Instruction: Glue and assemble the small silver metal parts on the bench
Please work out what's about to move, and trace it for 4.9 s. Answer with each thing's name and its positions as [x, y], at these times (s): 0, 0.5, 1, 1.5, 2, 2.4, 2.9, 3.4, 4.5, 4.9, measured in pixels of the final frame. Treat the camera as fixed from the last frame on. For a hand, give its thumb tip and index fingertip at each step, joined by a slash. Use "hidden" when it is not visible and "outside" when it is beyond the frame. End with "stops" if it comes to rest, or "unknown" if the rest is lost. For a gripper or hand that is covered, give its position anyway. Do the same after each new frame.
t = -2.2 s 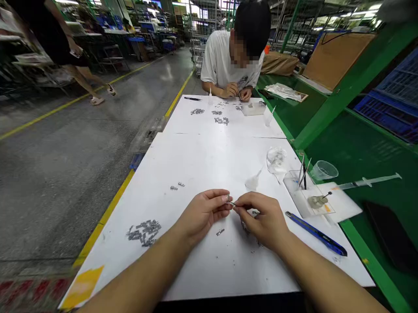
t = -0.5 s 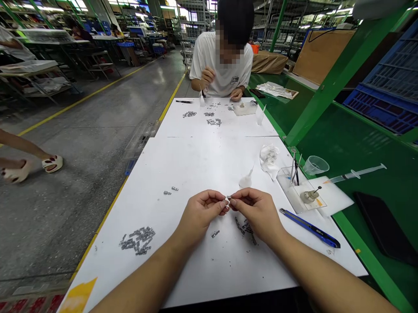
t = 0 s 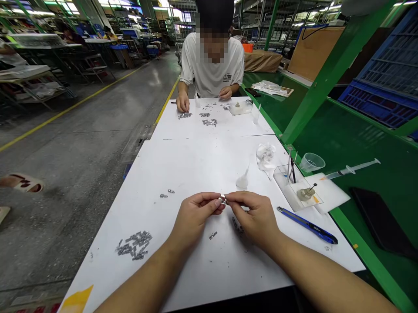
small silver metal part: [223, 199] [222, 200] [222, 199] [223, 202] [224, 204] [223, 205] [223, 206] [224, 206] [224, 211] [225, 210]
left hand: [222, 199]/[221, 197] [222, 200]/[221, 198] [221, 200]/[219, 197] [221, 201]/[223, 200] [223, 202]/[222, 204] [221, 203]/[220, 204] [222, 204]/[218, 205] [223, 211]/[223, 202] [222, 214]/[228, 209] [222, 213]/[228, 209]
right hand: [232, 202]/[221, 199] [233, 204]/[219, 200] [234, 207]/[219, 200] [234, 205]/[219, 203] [231, 207]/[224, 204] [230, 206]/[224, 204] [229, 206]/[223, 203] [234, 207]/[225, 207] [231, 212]/[221, 210] [232, 212]/[223, 209]

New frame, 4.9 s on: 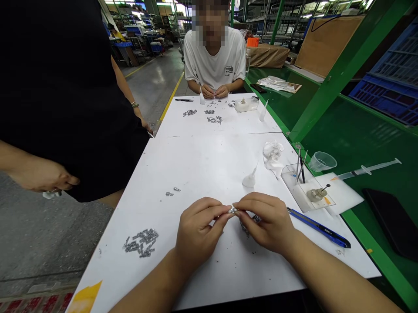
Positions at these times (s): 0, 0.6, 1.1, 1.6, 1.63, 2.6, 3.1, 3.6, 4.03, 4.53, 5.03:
small silver metal part: [233, 210] [235, 213] [233, 211] [235, 214] [235, 216] [234, 211] [234, 217] [235, 218] [236, 222] [239, 232] [239, 231]
thin dark applicator rod: [323, 190] [323, 190] [323, 190] [323, 190] [323, 190] [323, 190] [323, 190] [323, 190] [323, 190] [332, 187] [299, 215]
left hand: [230, 213]/[236, 209] [231, 214]/[238, 211] [229, 213]/[233, 210] [232, 216]/[238, 209] [233, 217]/[238, 209] [227, 213]/[237, 210] [232, 219]/[238, 211] [232, 220]/[238, 218] [232, 222]/[237, 223] [236, 231]/[242, 234] [236, 232]/[241, 233]
right hand: [241, 212]/[232, 210] [245, 214]/[235, 213] [242, 213]/[233, 211] [239, 215]/[237, 219] [239, 216]/[238, 219] [242, 216]/[233, 213] [243, 218]/[235, 221] [240, 219]/[235, 222] [360, 201]/[360, 195] [328, 182]/[327, 183] unknown

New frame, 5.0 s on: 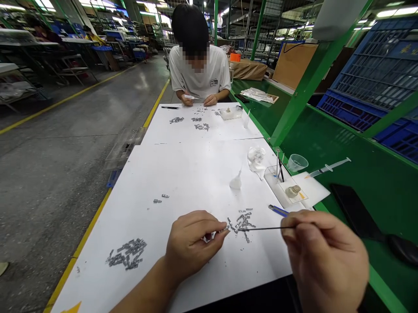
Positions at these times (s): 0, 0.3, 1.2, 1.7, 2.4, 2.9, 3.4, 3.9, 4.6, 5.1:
thin dark applicator rod: [276, 207] [249, 230] [248, 229] [319, 186] [321, 188] [251, 237] [244, 236] [268, 225] [308, 187] [270, 223]
left hand: [224, 229]/[229, 230] [224, 229]/[230, 228] [225, 230]/[229, 229] [224, 229]/[229, 230] [223, 227]/[227, 228] [226, 227]/[230, 225] [226, 229]/[230, 225] [225, 229]/[229, 226] [224, 228]/[226, 232] [217, 221]/[220, 227]

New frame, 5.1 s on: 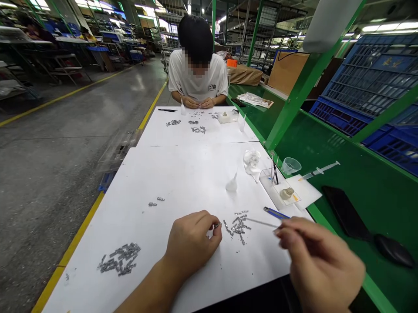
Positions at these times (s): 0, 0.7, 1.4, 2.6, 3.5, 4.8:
small silver metal part: [219, 225] [215, 227] hidden [216, 221] [218, 222] [220, 216]
thin dark applicator rod: [265, 223] [224, 236] [304, 195] [294, 192] stops
left hand: [214, 223]/[216, 229] [209, 226]/[213, 230] [207, 225]/[210, 234] [214, 224]/[219, 220] [218, 225]/[220, 220] [215, 219]/[220, 212]
right hand: [283, 225]/[284, 219] [234, 243]/[230, 243] [317, 199]/[320, 192] [226, 221]/[217, 221] [225, 223]/[223, 226] [223, 215]/[225, 220]

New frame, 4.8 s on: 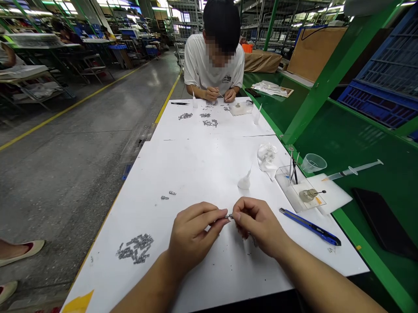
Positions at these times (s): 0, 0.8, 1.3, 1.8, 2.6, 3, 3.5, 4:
small silver metal part: [230, 217] [229, 219] [209, 217] [162, 195] stops
left hand: [224, 219]/[230, 213] [225, 222]/[230, 219] [202, 215]/[206, 216] [163, 192]/[164, 195] [211, 241]/[217, 242] [196, 240]/[209, 235] [151, 243]/[149, 239] [159, 232]/[158, 236]
right hand: [233, 216]/[236, 221] [238, 222]/[230, 222] [239, 217]/[233, 212] [243, 213]/[239, 214] [257, 196]/[254, 195] [256, 198]/[252, 197] [259, 197]/[258, 189] [243, 185]/[242, 172]

